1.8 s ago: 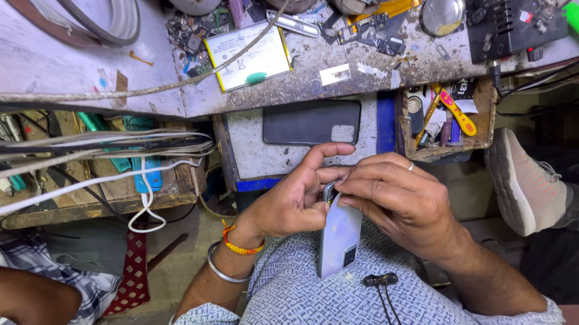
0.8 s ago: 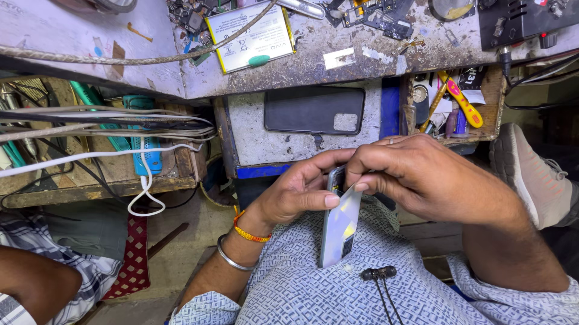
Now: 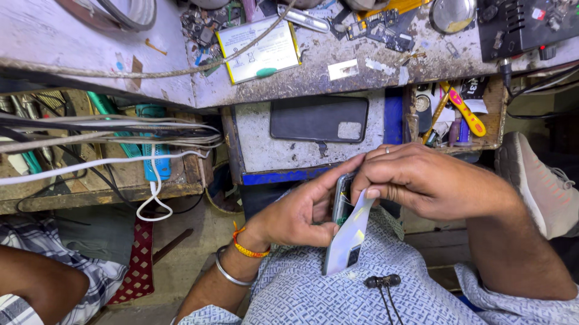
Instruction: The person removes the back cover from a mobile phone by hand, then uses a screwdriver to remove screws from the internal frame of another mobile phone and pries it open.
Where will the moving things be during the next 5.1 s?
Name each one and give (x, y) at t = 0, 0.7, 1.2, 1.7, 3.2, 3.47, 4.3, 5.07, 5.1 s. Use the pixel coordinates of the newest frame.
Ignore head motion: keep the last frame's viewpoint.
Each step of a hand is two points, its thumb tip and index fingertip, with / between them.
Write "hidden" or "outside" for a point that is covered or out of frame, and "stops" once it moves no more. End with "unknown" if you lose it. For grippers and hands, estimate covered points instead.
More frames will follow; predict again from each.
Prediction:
smartphone body: (339, 212) (338, 213) (346, 218) (350, 220) (307, 198) (331, 230) (326, 241) (330, 237) (330, 238)
phone back cover, shiny blue with grey inside: (349, 235) (350, 233) (358, 236) (362, 234) (307, 197) (339, 230) (347, 244) stops
left hand: (341, 236)/(361, 160) (346, 253)/(357, 162) (339, 263)/(366, 189) (332, 281)/(371, 208) (315, 237)/(304, 166) (355, 269)/(352, 197) (361, 279)/(358, 211) stops
right hand: (366, 200)/(360, 198) (369, 195)/(367, 188) (376, 199)/(367, 196) (384, 197)/(376, 192) (393, 176)/(401, 148) (352, 223)/(344, 194) (355, 227)/(357, 220) (359, 232)/(362, 227) (359, 232)/(363, 228)

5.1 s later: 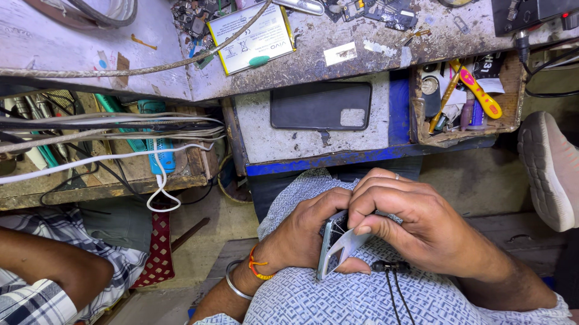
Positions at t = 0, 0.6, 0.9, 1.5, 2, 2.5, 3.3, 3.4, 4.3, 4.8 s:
smartphone body: (332, 235) (329, 229) (332, 227) (338, 228) (339, 227) (333, 226) (272, 219) (273, 221) (311, 216) (311, 223)
phone back cover, shiny blue with grey inside: (347, 246) (349, 238) (350, 238) (354, 243) (350, 254) (346, 258) (289, 209) (289, 211) (327, 203) (329, 196)
left hand: (364, 275)/(357, 210) (362, 274)/(354, 204) (362, 273)/(350, 205) (364, 271)/(351, 207) (361, 271)/(351, 203) (354, 252)/(340, 203) (293, 262)/(281, 158) (292, 261)/(281, 153) (329, 248)/(313, 156) (327, 247)/(316, 157)
right hand: (359, 231)/(363, 226) (360, 233)/(352, 213) (362, 227)/(360, 221) (372, 239)/(373, 229) (375, 255)/(373, 238) (366, 277)/(367, 254) (313, 200)/(306, 202) (311, 200)/(304, 205) (346, 190)/(342, 196) (353, 186)/(347, 191)

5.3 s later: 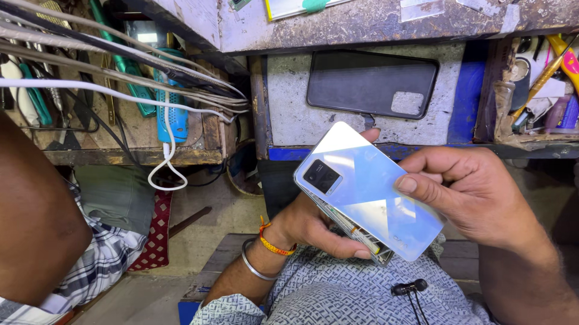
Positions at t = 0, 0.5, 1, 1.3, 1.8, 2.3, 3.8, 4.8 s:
smartphone body: (348, 224) (346, 226) (352, 229) (338, 220) (334, 153) (325, 176) (294, 147) (296, 143)
phone back cover, shiny blue with grey inside: (370, 191) (376, 191) (384, 186) (365, 181) (361, 187) (368, 189) (412, 188) (375, 78)
left hand: (363, 254)/(365, 146) (357, 259)/(373, 177) (350, 263)/(371, 223) (301, 197)/(361, 147) (297, 172)/(370, 143) (289, 162)/(364, 150) (230, 135)/(308, 105) (226, 143)/(307, 101)
right hand: (406, 182)/(393, 186) (417, 183)/(404, 186) (427, 178)/(411, 176) (398, 184)/(389, 183) (378, 181)/(375, 181) (389, 177)/(384, 180) (443, 197)/(425, 171) (367, 123)/(379, 61)

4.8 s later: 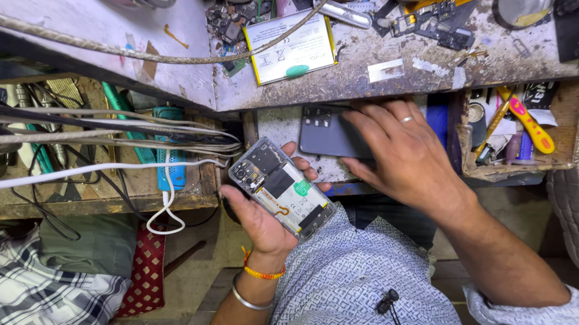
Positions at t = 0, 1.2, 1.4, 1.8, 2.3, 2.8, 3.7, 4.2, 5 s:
smartphone body: (282, 188) (313, 138) stops
phone back cover, shiny blue with grey inside: (344, 134) (365, 128) (365, 128) (365, 128) (365, 128) (365, 128) (365, 128) (365, 128) (374, 196)
black phone case: (337, 108) (337, 108) (337, 108) (337, 108) (337, 108) (337, 108) (337, 108) (337, 108) (375, 192)
blue electric screwdriver: (170, 155) (170, 155) (170, 155) (170, 155) (170, 155) (162, 151) (356, 228) (385, 163) (399, 199)
white charging cable: (166, 209) (165, 191) (176, 192) (171, 187) (148, 194) (172, 204) stops
left hand: (219, 190)/(290, 148) (151, 194)/(143, 194) (169, 189)/(157, 190) (155, 199)/(145, 201) (147, 182)/(100, 188) (182, 168)/(143, 159) (294, 237)/(283, 235) (356, 189)/(353, 184) (349, 205)/(355, 180)
right hand: (345, 163)/(349, 112) (343, 163)/(355, 127) (326, 181)/(328, 154) (323, 193)/(321, 169) (325, 218)/(319, 199) (319, 239)/(309, 222) (344, 245)/(334, 216) (376, 166)/(386, 141) (384, 208)/(378, 158)

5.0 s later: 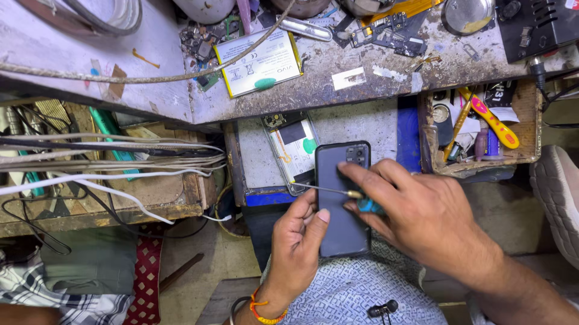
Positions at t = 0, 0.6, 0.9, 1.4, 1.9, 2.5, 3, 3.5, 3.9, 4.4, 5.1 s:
phone back cover, shiny blue with grey inside: (344, 203) (338, 224) (335, 261) (486, 226) (328, 250) (272, 209) (274, 208) (283, 211) (269, 276) (264, 282) (263, 278)
black phone case: (343, 199) (337, 220) (337, 226) (382, 151) (372, 138) stops
blue electric screwdriver: (369, 204) (375, 189) (383, 222) (560, 256) (376, 190) (327, 230) (320, 232) (333, 220) (388, 209) (400, 193) (401, 198)
left hand: (326, 212)/(331, 188) (318, 237)/(329, 215) (318, 244)/(341, 238) (352, 152)/(370, 137) (312, 231)/(351, 196) (299, 222)/(273, 163) (296, 207)/(277, 160) (301, 210)/(287, 163) (295, 254)/(322, 235) (294, 256)/(320, 252) (291, 249)/(316, 245)
right hand: (357, 214)/(346, 167) (352, 204)/(365, 175) (358, 243)/(370, 223) (570, 252)/(565, 245) (346, 211)/(353, 194) (321, 240)/(319, 200) (314, 247)/(312, 204) (326, 233)/(325, 189) (396, 215)/(371, 178) (390, 214)/(359, 192) (392, 219)/(360, 198)

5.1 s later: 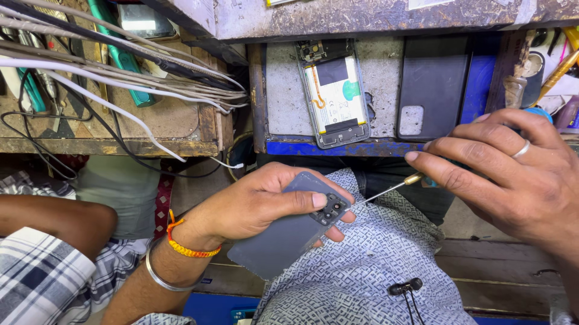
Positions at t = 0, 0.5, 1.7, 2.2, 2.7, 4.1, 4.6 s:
phone back cover, shiny blue with grey inside: (289, 227) (294, 199) (305, 199) (304, 198) (302, 194) (300, 187) (304, 190)
blue electric screwdriver: (470, 158) (460, 159) (439, 161) (430, 172) (426, 177) (421, 180) (429, 168)
left hand: (322, 201)/(347, 201) (299, 153)/(332, 142) (302, 152)/(335, 137) (300, 150)/(331, 134) (296, 144)/(328, 126) (288, 135)/(318, 114) (292, 140)/(324, 121)
right hand: (445, 184)/(413, 153) (439, 163)/(429, 140) (429, 165)/(416, 140) (424, 175)/(410, 150) (421, 177)/(407, 153) (415, 182)/(405, 159) (418, 171)/(412, 148)

